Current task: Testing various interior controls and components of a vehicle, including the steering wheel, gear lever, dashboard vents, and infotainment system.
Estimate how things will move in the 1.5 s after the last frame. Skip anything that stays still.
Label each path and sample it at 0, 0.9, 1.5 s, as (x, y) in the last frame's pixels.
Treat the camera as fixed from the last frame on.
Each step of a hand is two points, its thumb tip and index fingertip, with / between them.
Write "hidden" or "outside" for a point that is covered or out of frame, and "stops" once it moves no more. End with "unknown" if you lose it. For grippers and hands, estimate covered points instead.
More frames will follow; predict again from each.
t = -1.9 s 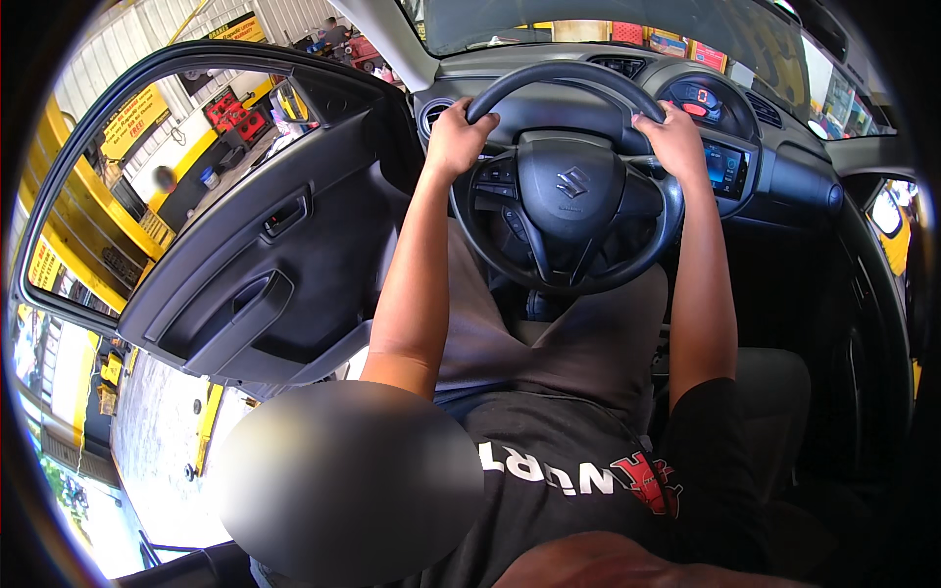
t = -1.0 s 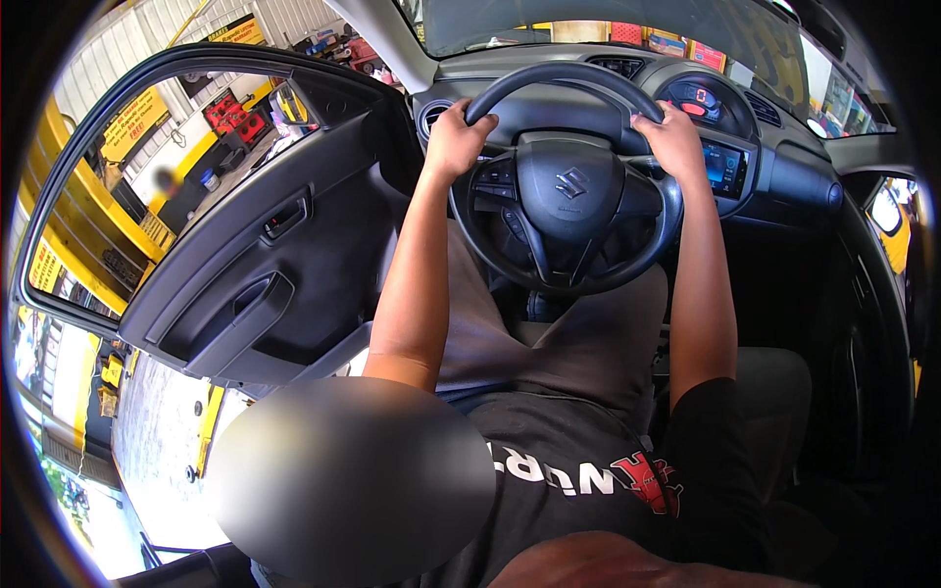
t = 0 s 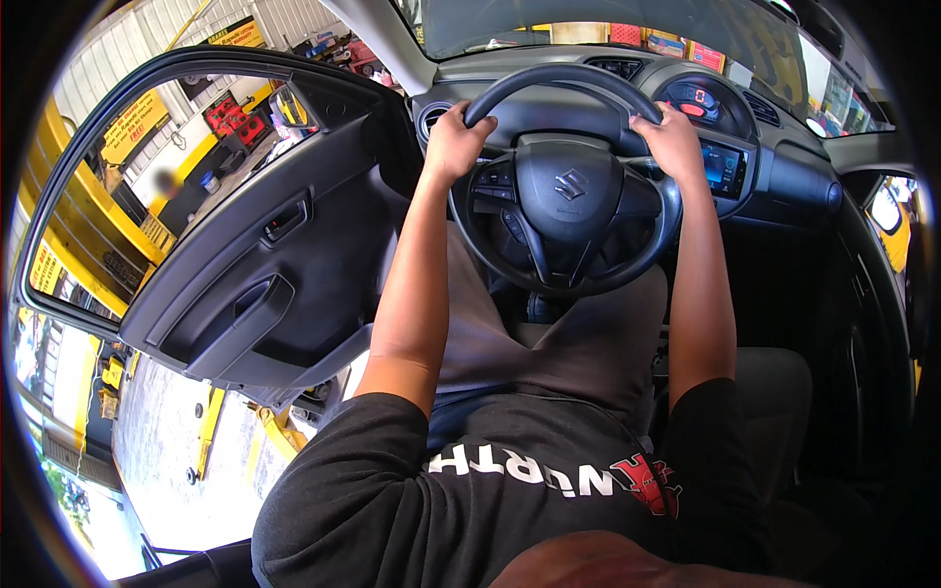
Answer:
left hand: (494, 121)/(480, 117) (506, 122)/(494, 113) (511, 142)/(505, 111)
right hand: (634, 118)/(645, 117) (647, 116)/(653, 119) (686, 144)/(689, 137)

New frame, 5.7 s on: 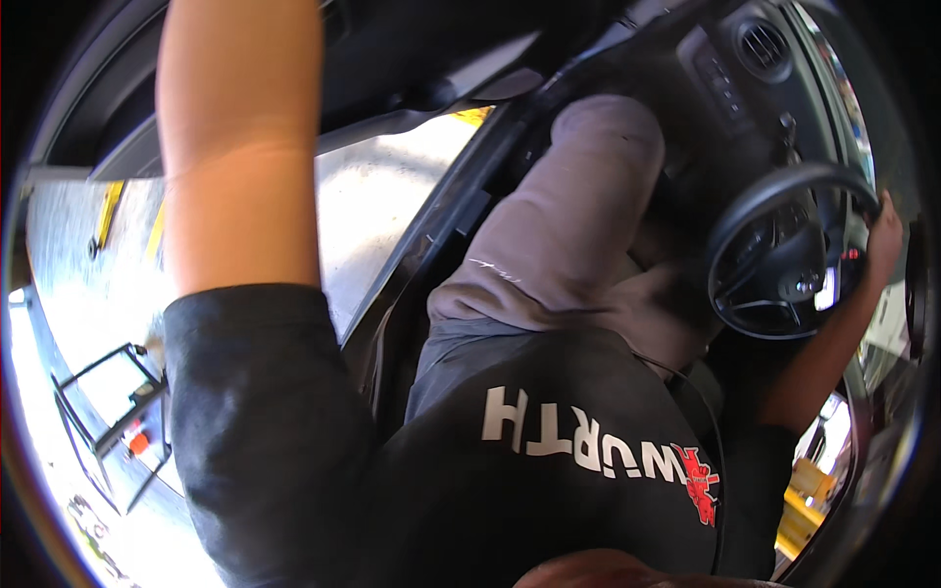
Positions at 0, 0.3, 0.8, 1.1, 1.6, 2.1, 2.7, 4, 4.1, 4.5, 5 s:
right hand: (881, 185)/(877, 179) (886, 187)/(875, 190) (883, 189)/(880, 186) (874, 170)/(870, 175) (874, 177)/(859, 194) (876, 177)/(860, 190) (874, 169)/(856, 177) stops

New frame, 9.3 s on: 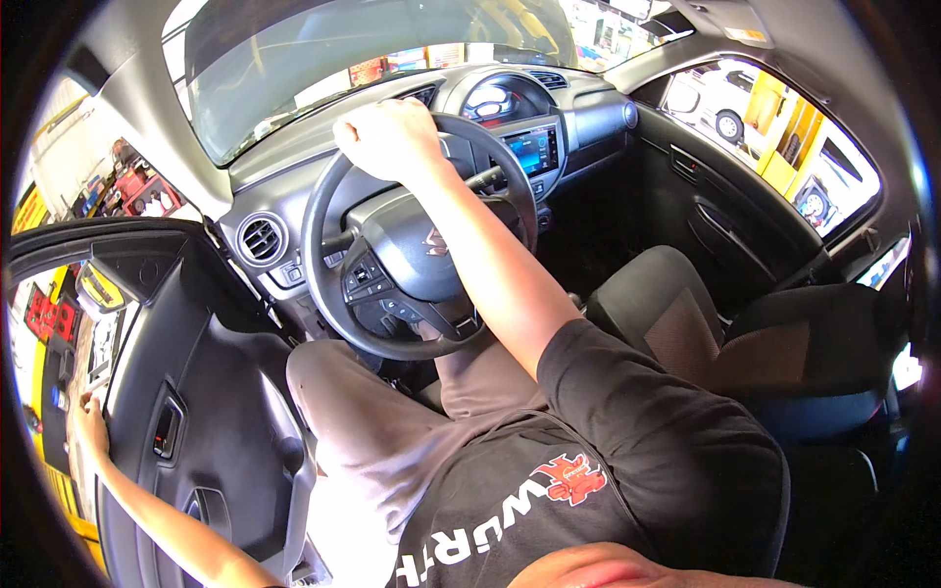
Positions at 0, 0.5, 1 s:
right hand: (350, 127)/(365, 139) (353, 154)/(361, 147) (390, 203)/(404, 211)

